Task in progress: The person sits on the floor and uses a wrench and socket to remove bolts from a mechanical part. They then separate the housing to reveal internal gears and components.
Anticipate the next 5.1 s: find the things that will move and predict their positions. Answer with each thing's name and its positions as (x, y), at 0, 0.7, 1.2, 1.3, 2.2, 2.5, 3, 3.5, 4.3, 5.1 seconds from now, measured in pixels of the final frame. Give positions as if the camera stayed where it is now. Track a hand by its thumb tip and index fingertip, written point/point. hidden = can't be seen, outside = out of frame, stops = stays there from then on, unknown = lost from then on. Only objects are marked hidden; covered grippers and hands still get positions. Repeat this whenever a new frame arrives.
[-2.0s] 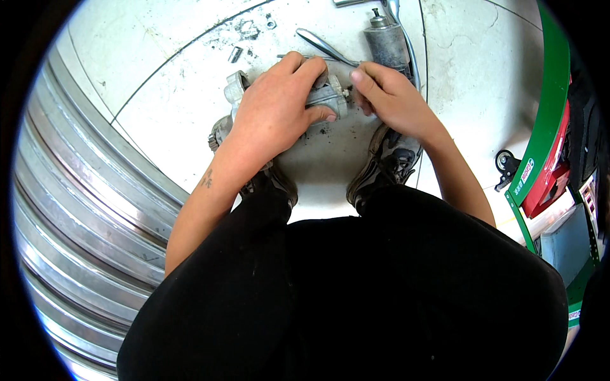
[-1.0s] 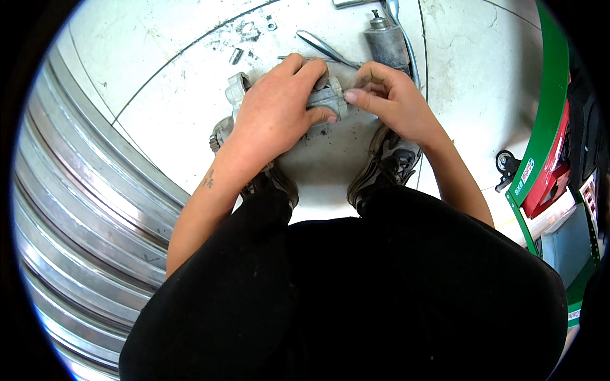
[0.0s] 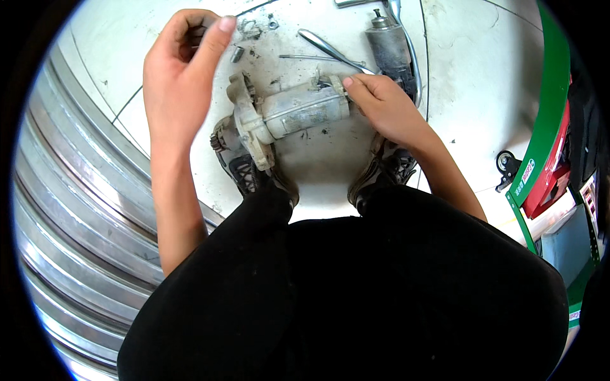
left hand: (245, 33)/(232, 30) (245, 45)/(233, 43) (238, 46)/(228, 44) (238, 47)/(228, 44) (245, 51)/(235, 48) (243, 52)/(233, 46) stops
right hand: (343, 82)/(358, 105) (343, 87)/(352, 99) (350, 95)/(357, 100) (349, 91)/(360, 105) (344, 77)/(354, 101) (345, 91)/(362, 110) (347, 84)/(360, 107) (346, 85)/(353, 98) (349, 92)/(350, 97) (352, 88)/(353, 94)

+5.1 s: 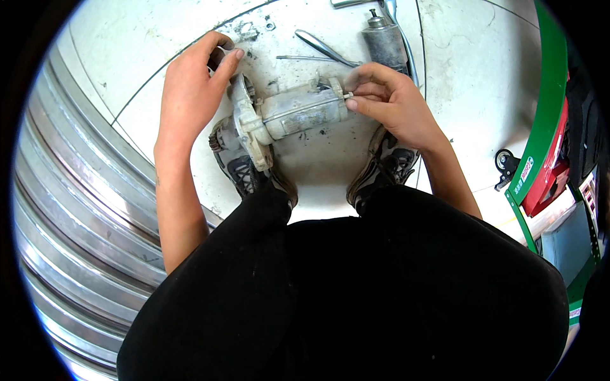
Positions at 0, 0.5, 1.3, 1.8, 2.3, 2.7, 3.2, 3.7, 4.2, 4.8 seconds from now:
aluminium gear housing: (244, 128) (245, 128) (249, 140) (245, 142) (248, 134) (248, 136) (251, 133) (249, 129) (247, 125) (247, 125)
long thin through bolt: (306, 108) (307, 109) (325, 130) (323, 128) (317, 128) (316, 129) (312, 130) (313, 126) stops
left hand: (239, 52)/(228, 47) (241, 55)/(230, 49) (260, 158)/(249, 114) (257, 154)/(244, 115) (270, 157)/(246, 90) (164, 114)/(193, 76) (273, 155)/(259, 96) (273, 145)/(256, 95) (269, 137)/(253, 93) (269, 136)/(253, 94)
right hand: (350, 89)/(350, 94) (351, 90)/(351, 97) (352, 118)/(354, 115) (350, 105)/(349, 109) (349, 114)/(351, 118) (353, 115)/(357, 114) (355, 119)/(358, 119) (349, 106)/(355, 116) (352, 113)/(356, 106) (351, 107)/(354, 102)

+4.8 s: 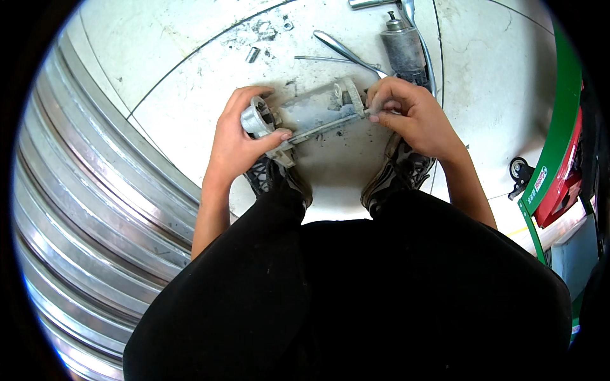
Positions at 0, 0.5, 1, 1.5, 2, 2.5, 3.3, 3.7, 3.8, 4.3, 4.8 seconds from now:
aluminium gear housing: (264, 124) (264, 124) (263, 123) (263, 122) (262, 121) (280, 132) (266, 128) (264, 151) (260, 157) (265, 154) (275, 164)
grey cylindrical motor body: (319, 109) (319, 108) (319, 107) (318, 106) (319, 106) (324, 124) (382, 127) (374, 126) (377, 125) (389, 123) (359, 137)
long thin through bolt: (330, 126) (331, 126) (329, 124) (376, 100) (419, 48) (321, 100) stops
small planet gear: hidden hidden hidden hidden hidden hidden hidden (274, 145) (265, 151) (268, 148) (290, 160)
small planet gear: hidden hidden hidden hidden hidden hidden hidden (301, 130) (297, 135) (300, 132) (321, 144)
small planet gear: hidden hidden hidden hidden hidden hidden hidden (300, 162) (296, 170) (298, 168) (319, 180)
right hand: (369, 109)/(373, 105) (372, 107)/(373, 111) (370, 113)/(372, 112) (423, 83)/(419, 75) (458, 59)/(452, 59) (339, 140)/(323, 95) (390, 156)/(381, 102) (378, 157)/(377, 99) (380, 158)/(380, 100) (380, 156)/(387, 94) (366, 155)/(342, 118)

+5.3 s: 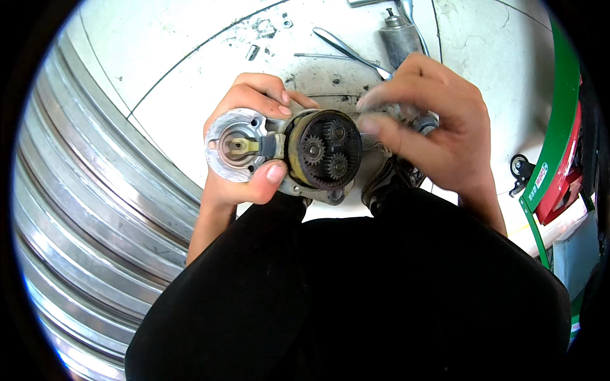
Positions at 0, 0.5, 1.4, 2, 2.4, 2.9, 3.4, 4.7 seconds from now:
aluminium gear housing: (283, 151) (288, 148) (291, 146) (277, 157) (281, 164) (275, 149) (269, 140) (276, 147)
small planet gear: (313, 150) (330, 140) (339, 137) (366, 110) (341, 133) (345, 58) (315, 42) (310, 43)
small planet gear: (336, 132) hidden hidden (321, 136) (326, 147) (314, 130) (298, 118) (335, 86)
small planet gear: (336, 166) hidden hidden (318, 175) (324, 186) (313, 160) (297, 143) (308, 157)
left hand: (279, 174)/(282, 114) (294, 229)/(294, 116) (301, 219)/(293, 117) (263, 175)/(256, 120) (238, 214)/(268, 126) (217, 205)/(268, 110) (210, 168)/(263, 103) (249, 165)/(277, 111)
right hand: (366, 135)/(365, 104) (351, 153)/(342, 119) (361, 150)/(349, 118) (388, 136)/(373, 95) (364, 156)/(355, 107) (356, 78)/(354, 54) (326, 61)/(326, 43) (347, 97)/(342, 75)

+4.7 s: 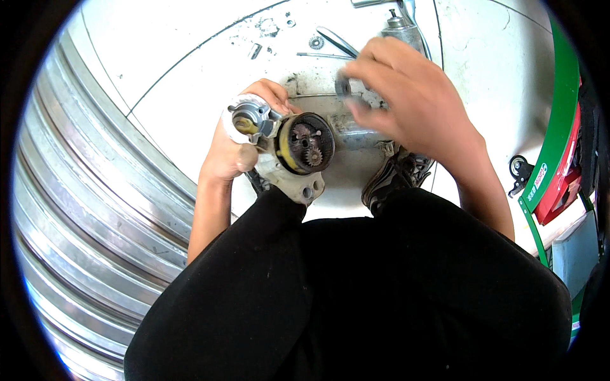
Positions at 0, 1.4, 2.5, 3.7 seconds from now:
aluminium gear housing: (281, 145) (286, 171) (289, 152) (298, 162)
small planet gear: (342, 86) (334, 67) stops
small planet gear: (314, 156) (325, 205) (339, 70) (339, 70)
left hand: (254, 162)/(282, 109) (203, 165)/(304, 143) (270, 156)/(290, 120) (288, 193)/(300, 127)
right hand: (353, 97)/(348, 75) (354, 191)/(334, 174) (327, 177)/(319, 102) (330, 195)/(319, 128)

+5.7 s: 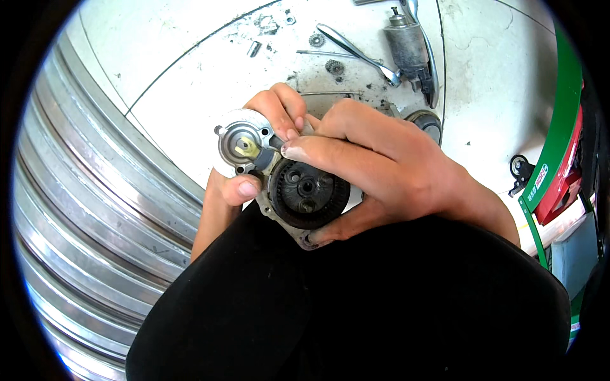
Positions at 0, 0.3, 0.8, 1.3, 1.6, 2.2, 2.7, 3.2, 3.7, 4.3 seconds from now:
aluminium gear housing: (284, 177) (304, 161) (331, 125) (316, 128) (309, 143) (303, 150) (302, 147) (300, 139) (305, 140) (306, 135)
left hand: (245, 200)/(285, 136) (261, 169)/(309, 113) (282, 84)/(338, 101) (269, 128)/(324, 87) (278, 163)/(317, 88) (268, 167)/(296, 91) (268, 152)/(294, 94) (282, 146)/(296, 94) (289, 147)/(305, 98) (284, 130)/(305, 93)
right hand: (323, 220)/(290, 151) (337, 200)/(337, 109) (355, 88)/(356, 71) (339, 146)/(330, 85) (335, 180)/(326, 98) (335, 201)/(318, 99) (344, 190)/(328, 105) (345, 136)/(336, 113) (352, 133)/(348, 117) (346, 121)/(347, 110)

